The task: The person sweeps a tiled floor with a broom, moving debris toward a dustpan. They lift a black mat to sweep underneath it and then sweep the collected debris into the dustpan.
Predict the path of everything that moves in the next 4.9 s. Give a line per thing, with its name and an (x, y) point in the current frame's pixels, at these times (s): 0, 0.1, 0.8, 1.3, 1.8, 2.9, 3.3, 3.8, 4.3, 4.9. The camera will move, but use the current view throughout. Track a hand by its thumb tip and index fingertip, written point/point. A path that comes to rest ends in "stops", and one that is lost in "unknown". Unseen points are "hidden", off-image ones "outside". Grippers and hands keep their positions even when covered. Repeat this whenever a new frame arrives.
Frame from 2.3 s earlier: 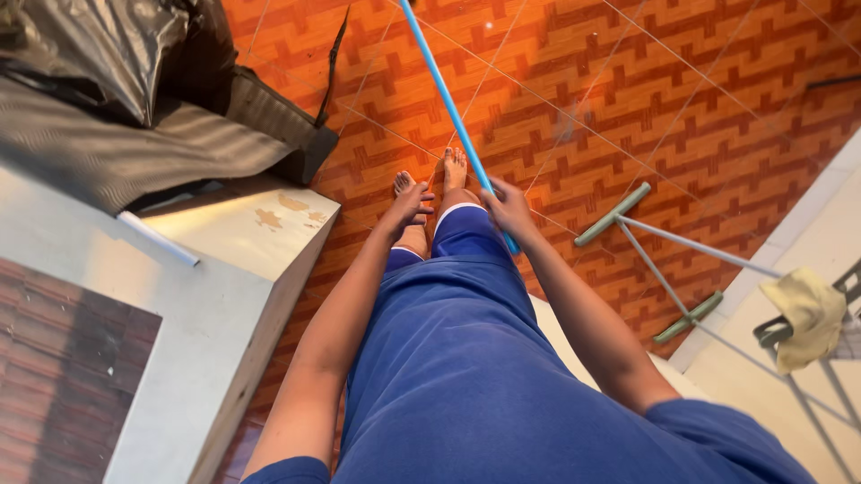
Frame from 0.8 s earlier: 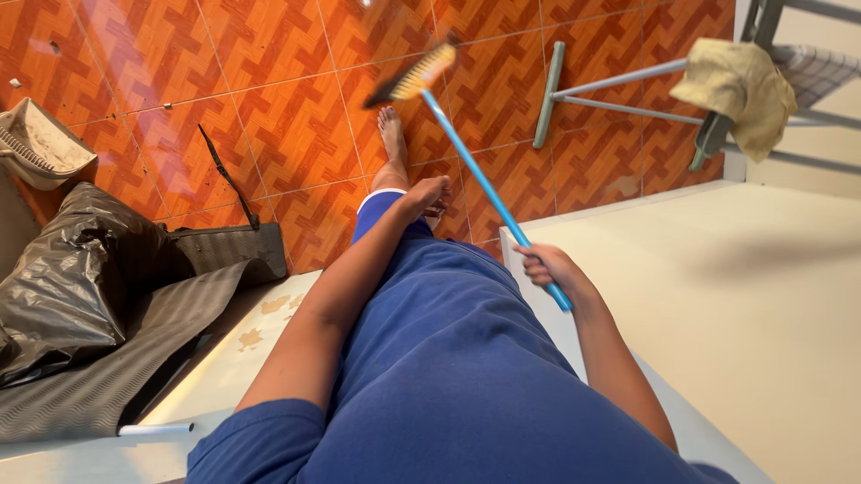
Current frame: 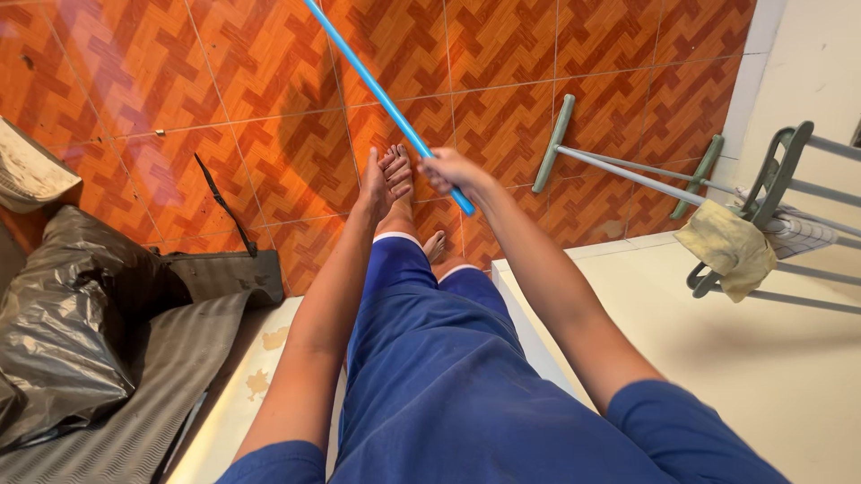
broom with blue handle and yellow head: (363, 74) (382, 86) (438, 125) (515, 187) (486, 132) (338, 38) (598, 107) outside outside (763, 35)
left hand: (371, 142)/(398, 150) (394, 146)/(418, 155) (411, 160)/(430, 166) (465, 175)/(473, 183) (461, 168)/(465, 184) (373, 126)/(404, 131) (579, 142)/(576, 162) (491, 10)/(496, 38) outside (663, 31)/(664, 55)
right hand: (420, 162)/(423, 169) (455, 209)/(454, 208) (430, 176)/(432, 183) (543, 286)/(533, 284) (485, 209)/(490, 217) (409, 131)/(414, 131) (606, 200)/(605, 207) (511, 74)/(512, 80) (521, 40)/(521, 45) (713, 51)/(705, 60)

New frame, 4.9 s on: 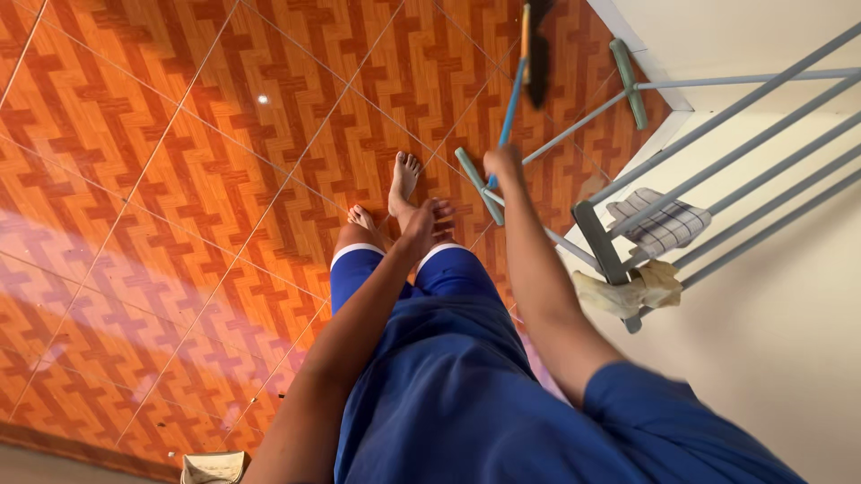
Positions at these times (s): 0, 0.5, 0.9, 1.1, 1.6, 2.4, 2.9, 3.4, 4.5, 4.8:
broom with blue handle and yellow head: (513, 108) (317, 183) (271, 170) (384, 69) (225, 237) (251, 30) (91, 239) (44, 177) outside outside
left hand: (436, 193)/(453, 199) (319, 184)/(347, 188) (288, 187)/(311, 174) (309, 200)/(330, 185) (232, 263)/(261, 237) (197, 147)/(228, 131) (164, 259)/(190, 229) (94, 222)/(122, 197) (38, 207)/(89, 175) outside/(5, 16)
right hand: (487, 152)/(489, 158) (348, 241)/(340, 216) (382, 209)/(378, 206) (439, 128)/(446, 131) (274, 267)/(280, 264) (309, 52)/(326, 52) (152, 226)/(152, 225) (154, 158)/(160, 154) (41, 153)/(47, 155) (68, 59)/(70, 56)

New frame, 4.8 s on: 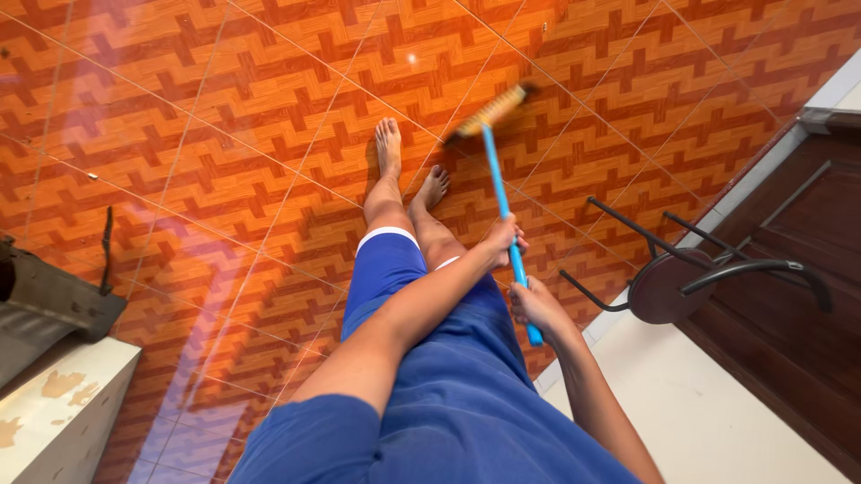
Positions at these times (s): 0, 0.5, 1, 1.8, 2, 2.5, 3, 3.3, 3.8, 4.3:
broom with blue handle and yellow head: (502, 199) (347, 34) (502, 156) (368, 15) (570, 110) (667, 70) outside (658, 66) (718, 23) outside
left hand: (513, 194)/(525, 213) (369, 59)/(382, 73) (531, 200)/(531, 210) (422, 61)/(437, 78) (586, 157)/(588, 182) (585, 54)/(572, 90) (520, 4)/(541, 28) (687, 121)/(673, 153) outside/(593, 23) outside
right hand: (508, 283)/(510, 285) (375, 135)/(382, 141) (506, 255)/(509, 261) (433, 159)/(430, 168) (570, 240)/(571, 240) (605, 111)/(610, 118) (532, 68)/(530, 71) (666, 196)/(664, 194) (654, 70)/(657, 79) outside

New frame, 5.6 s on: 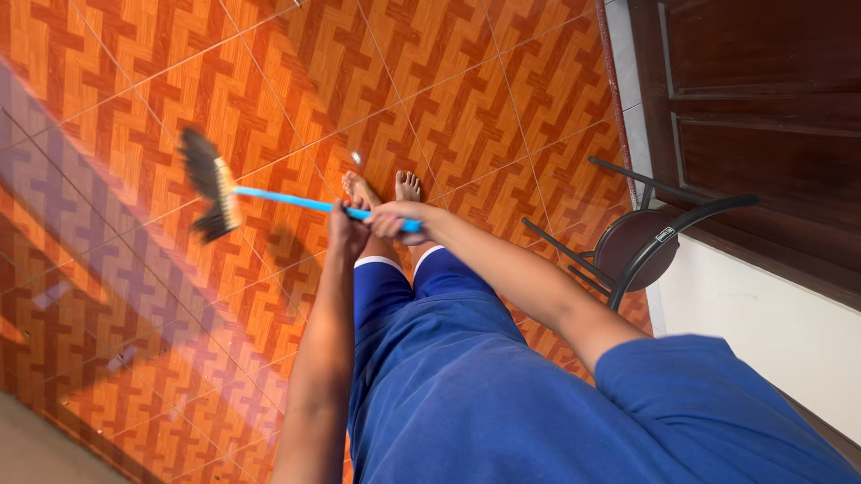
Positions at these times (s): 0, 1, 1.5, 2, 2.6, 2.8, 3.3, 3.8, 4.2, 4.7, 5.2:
broom with blue handle and yellow head: (304, 203) (354, 128) (382, 66) outside (237, 53) outside outside outside outside outside outside
left hand: (336, 199)/(363, 193) (320, 138)/(331, 159) (451, 92)/(458, 119) (339, 19)/(356, 37) (311, 20)/(331, 36) outside outside outside outside outside outside
right hand: (359, 212)/(361, 217) (372, 229)/(379, 232) (471, 167)/(477, 158) (441, 33)/(446, 35) (378, 76)/(366, 67) (504, 11)/(507, 14) outside outside outside outside outside

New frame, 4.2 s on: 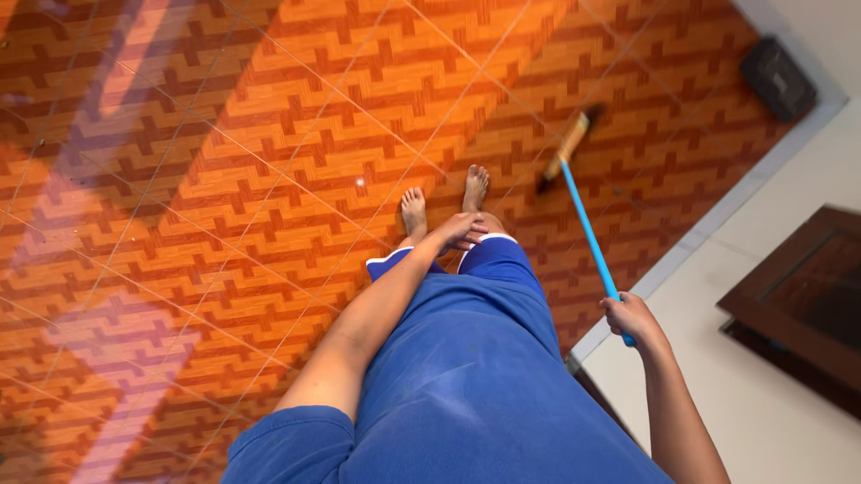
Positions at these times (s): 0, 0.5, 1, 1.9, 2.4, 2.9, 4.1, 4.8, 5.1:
broom with blue handle and yellow head: (588, 231) (466, 137) (411, 85) (319, 46) (335, 37) (413, 205) (428, 201) outside outside
left hand: (487, 209)/(492, 214) (460, 124)/(471, 133) (453, 113)/(466, 114) (353, 102)/(382, 97) (366, 124)/(391, 121) (416, 163)/(420, 163) (423, 133)/(437, 125) outside outside
right hand: (602, 300)/(601, 305) (453, 158)/(460, 158) (508, 147)/(518, 148) (329, 69)/(343, 64) (425, 87)/(429, 87) (445, 147)/(449, 137) (460, 138)/(466, 137) outside outside

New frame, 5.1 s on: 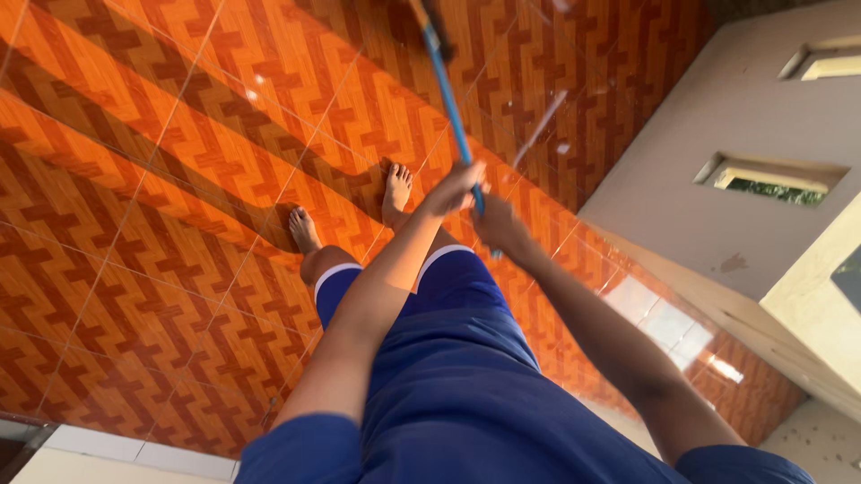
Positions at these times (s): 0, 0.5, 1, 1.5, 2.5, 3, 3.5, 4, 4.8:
broom with blue handle and yellow head: (456, 121) (329, 239) (412, 88) (177, 270) (143, 162) (246, 82) (181, 62) (18, 138) outside
left hand: (490, 165)/(481, 167) (380, 222)/(384, 232) (454, 132)/(454, 144) (240, 254)/(262, 257) (226, 182)/(235, 199) (313, 81)/(318, 96) (233, 116)/(245, 133) (92, 138)/(113, 146) (81, 133)/(111, 153)
right hand: (473, 207)/(478, 211) (376, 257)/(381, 261) (435, 180)/(437, 183) (250, 289)/(260, 290) (213, 238)/(218, 242) (302, 121)/(303, 135) (200, 187)/(211, 179) (60, 151)/(65, 160) (26, 189)/(49, 195)

